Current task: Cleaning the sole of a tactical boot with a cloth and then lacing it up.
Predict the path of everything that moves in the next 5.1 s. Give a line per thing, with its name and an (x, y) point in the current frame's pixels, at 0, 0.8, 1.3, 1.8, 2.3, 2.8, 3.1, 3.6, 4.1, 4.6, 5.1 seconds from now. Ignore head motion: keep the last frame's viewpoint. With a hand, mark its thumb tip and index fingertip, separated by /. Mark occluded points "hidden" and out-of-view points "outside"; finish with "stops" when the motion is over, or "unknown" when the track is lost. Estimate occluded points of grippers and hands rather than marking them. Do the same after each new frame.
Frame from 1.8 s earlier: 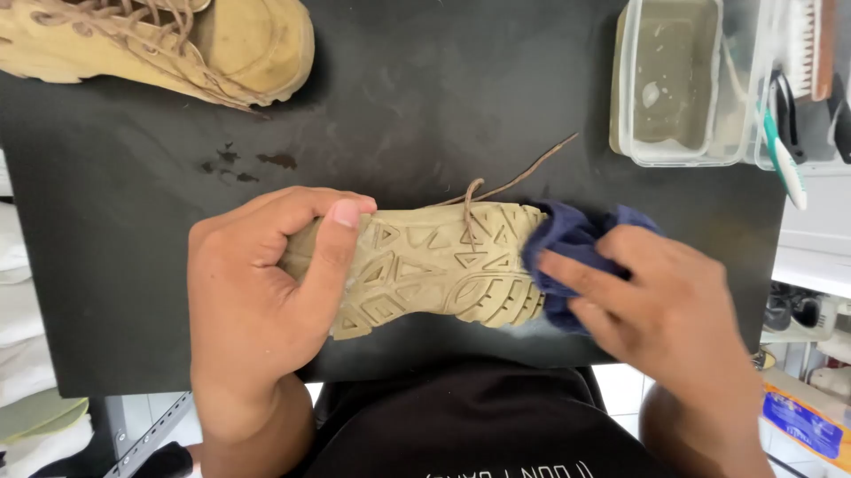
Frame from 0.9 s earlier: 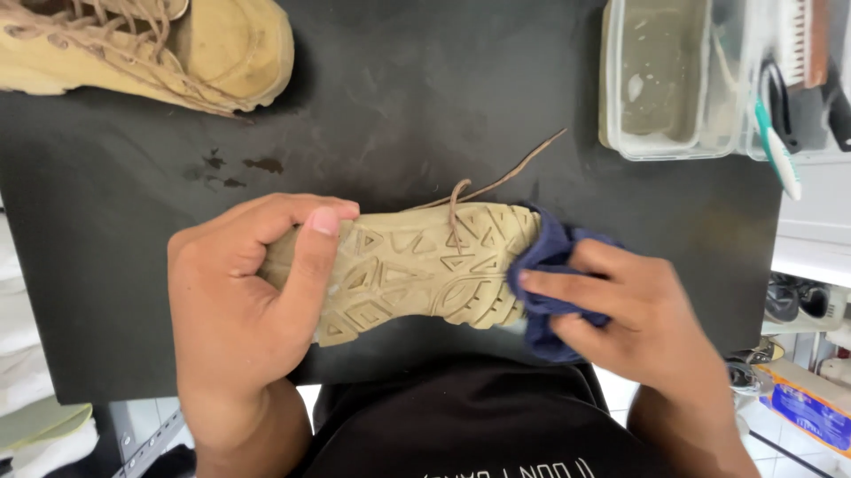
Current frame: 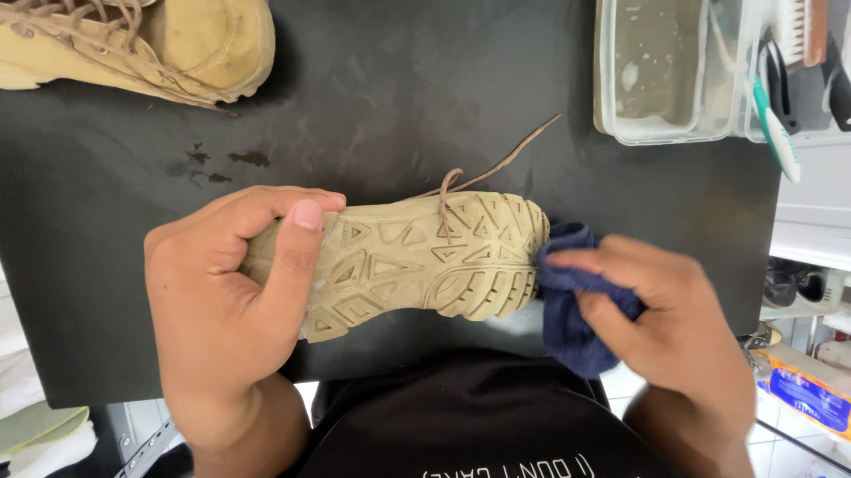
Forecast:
navy blue cloth: (580, 300) (576, 273) (582, 292) (575, 287) (546, 271) (547, 266) (569, 278) (555, 251) (542, 274) (538, 288) (538, 295)
right hand: (586, 286)/(551, 268) (603, 268)/(569, 246) (605, 295)/(566, 277) (588, 283)/(557, 277) (514, 263)/(522, 230) (517, 282)/(521, 260) (548, 276)/(541, 251) (554, 265)/(531, 240) (512, 301)/(502, 262) (525, 293)/(514, 255) (526, 293)/(514, 277)

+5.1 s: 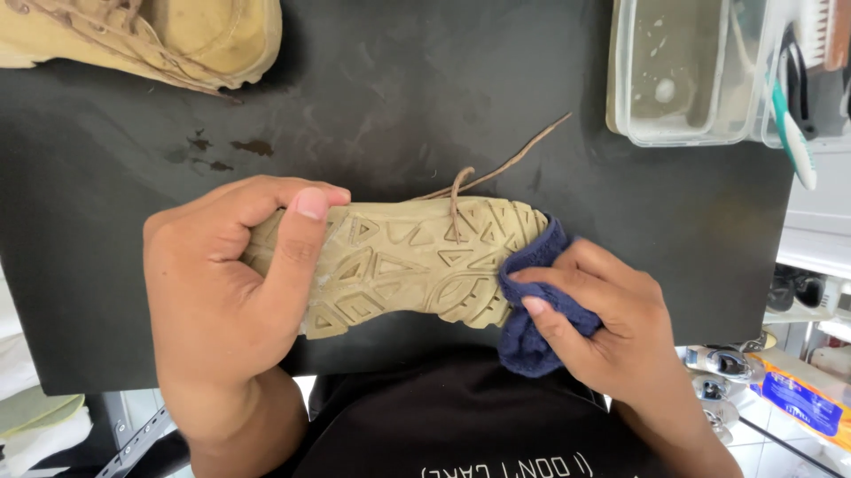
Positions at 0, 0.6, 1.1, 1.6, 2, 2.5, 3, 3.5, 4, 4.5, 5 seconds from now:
tan lace-up tactical boot: (400, 262) (397, 263) (397, 263) (390, 266) (333, 301) (259, 356) (306, 313) (261, 316) (238, 332) (292, 309) (344, 303)
navy blue cloth: (541, 299) (540, 291) (571, 277) (561, 271) (514, 286) (402, 274) (447, 319) (414, 265) (402, 280) (419, 322) (441, 256)
left hand: (310, 188)/(340, 201) (312, 194)/(338, 207) (312, 190)/(338, 207) (266, 210)/(341, 216) (97, 241)/(327, 221) (134, 240)/(302, 207) (109, 227)/(290, 233) (105, 234)/(288, 241) (53, 250)/(278, 244) (114, 201)/(290, 237) (304, 222)/(315, 245)
right hand: (530, 297)/(518, 279) (523, 301)/(515, 277) (556, 258)/(556, 247) (568, 255)/(563, 226) (499, 330)/(499, 254) (273, 370)/(262, 260) (462, 359)/(423, 325) (404, 292)/(343, 278) (356, 289)/(290, 265) (320, 395)/(352, 384) (393, 205)/(404, 205)

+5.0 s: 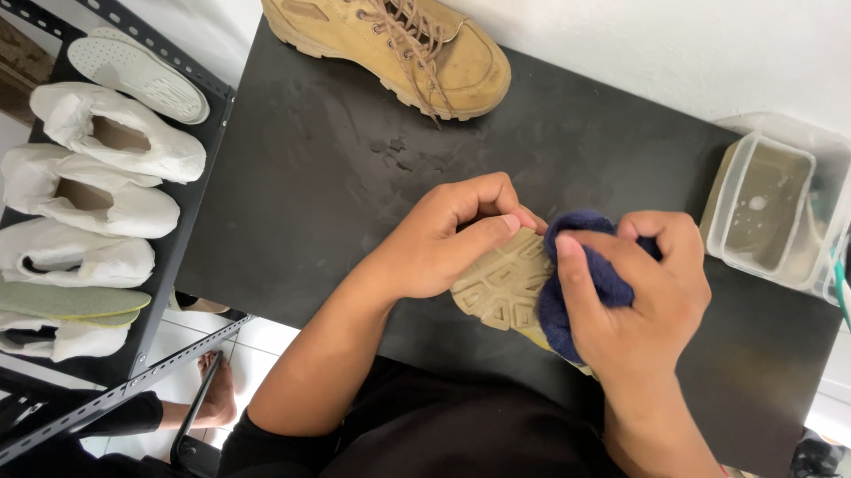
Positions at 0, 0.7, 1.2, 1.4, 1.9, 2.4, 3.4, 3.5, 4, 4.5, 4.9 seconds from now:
tan lace-up tactical boot: (516, 285) (505, 278) (504, 276) (526, 273) (534, 272) (516, 271) (521, 275) (512, 272) (520, 256) (500, 278) (512, 273)
navy blue cloth: (592, 279) (581, 272) (574, 262) (596, 271) (600, 272) (582, 271) (581, 296) (574, 285) (563, 290) (573, 270) (586, 286)
left hand: (516, 218)/(508, 237) (531, 226)/(552, 234) (524, 203)/(550, 234) (520, 198)/(547, 231) (523, 197)/(548, 232) (525, 197)/(549, 232) (521, 206)/(544, 241) (521, 206)/(543, 241) (521, 207)/(542, 244) (523, 206)/(545, 237) (524, 204)/(546, 239)
right hand: (570, 230)/(572, 235) (532, 294)/(539, 263) (533, 280)/(529, 250) (565, 273)/(560, 254) (585, 248)/(579, 236) (558, 267)/(553, 247) (583, 330)/(557, 313) (558, 323)/(540, 301) (481, 333)/(491, 318) (539, 282)/(527, 268) (537, 302)/(539, 264)

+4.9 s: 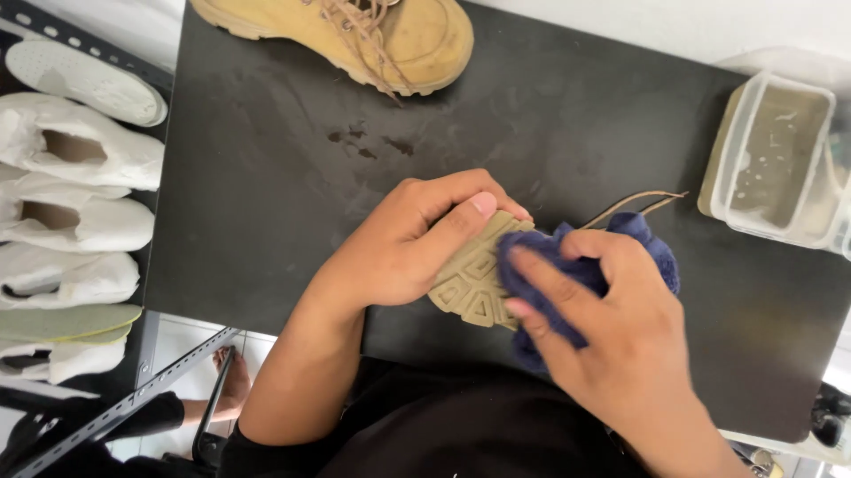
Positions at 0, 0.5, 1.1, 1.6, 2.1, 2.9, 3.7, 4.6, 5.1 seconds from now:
tan lace-up tactical boot: (484, 275) (509, 273) (541, 278) (561, 286) (559, 287) (558, 285) (559, 287) (601, 224) (654, 238)
navy blue cloth: (572, 276) (604, 281) (686, 297) (704, 315) (709, 304) (746, 335) outside stops
left hand: (488, 197)/(522, 230) (490, 198)/(521, 227) (501, 193)/(529, 221) (494, 197)/(521, 225) (493, 195)/(523, 224) (492, 191)/(520, 219) (491, 184)/(516, 213) (591, 297)/(571, 192) (616, 265)/(632, 223)
right hand: (520, 295)/(519, 255) (552, 293)/(565, 247) (561, 338)/(580, 279) (669, 302)/(682, 276) (670, 284)/(678, 261) (652, 338)/(665, 332) (675, 376)/(738, 324) (617, 306)/(592, 291) (626, 312)/(629, 311)

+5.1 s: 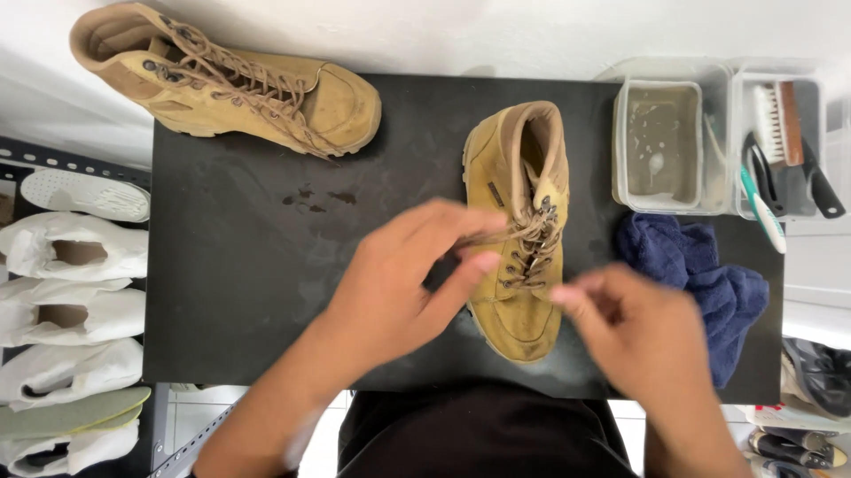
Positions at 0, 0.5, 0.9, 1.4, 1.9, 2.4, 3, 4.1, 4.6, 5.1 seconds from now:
tan lace-up tactical boot: (519, 232) (528, 239) (529, 240) (505, 252) (506, 256) (497, 252) (494, 251) (486, 253) stops
left hand: (491, 260)/(503, 224) (563, 283)/(517, 201) (530, 221)/(510, 208) (470, 192)/(476, 208) (475, 191)/(481, 203) (462, 182)/(478, 206) (458, 184)/(475, 204) (452, 187)/(490, 186) (452, 186)/(493, 178) (451, 185)/(496, 167)
right hand: (553, 302)/(567, 302) (607, 196)/(580, 177) (578, 207)/(588, 176) (570, 221)/(558, 185) (563, 234)/(556, 188) (551, 229)/(551, 191) (564, 242)/(572, 244) (558, 235)/(559, 226) (555, 236)/(554, 229) (568, 231)/(567, 226)

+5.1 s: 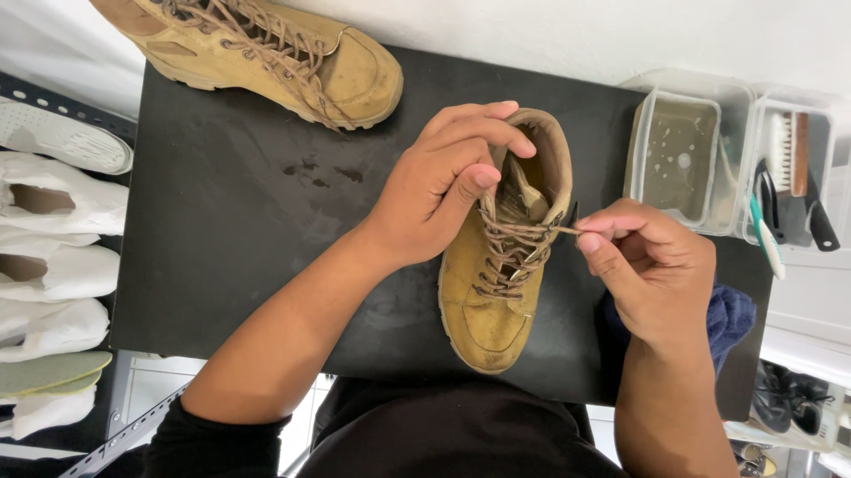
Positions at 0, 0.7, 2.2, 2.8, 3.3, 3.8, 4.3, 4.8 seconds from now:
tan lace-up tactical boot: (505, 246) (520, 251) (522, 243) (522, 245) (515, 246) (515, 242) (524, 229) (526, 229)
left hand: (484, 171)/(525, 159) (565, 238)/(533, 216) (529, 220)/(541, 218) (532, 226)/(544, 215) (513, 221)/(525, 201) (528, 200)/(507, 206) (526, 289)/(486, 285) (542, 313)/(506, 274)
right hand: (583, 233)/(582, 228) (581, 234)/(596, 205) (472, 407)/(462, 405) (492, 316)/(504, 303) (526, 246)/(545, 236) (556, 236)/(557, 238) (555, 238)/(549, 236) (535, 265)/(533, 275)

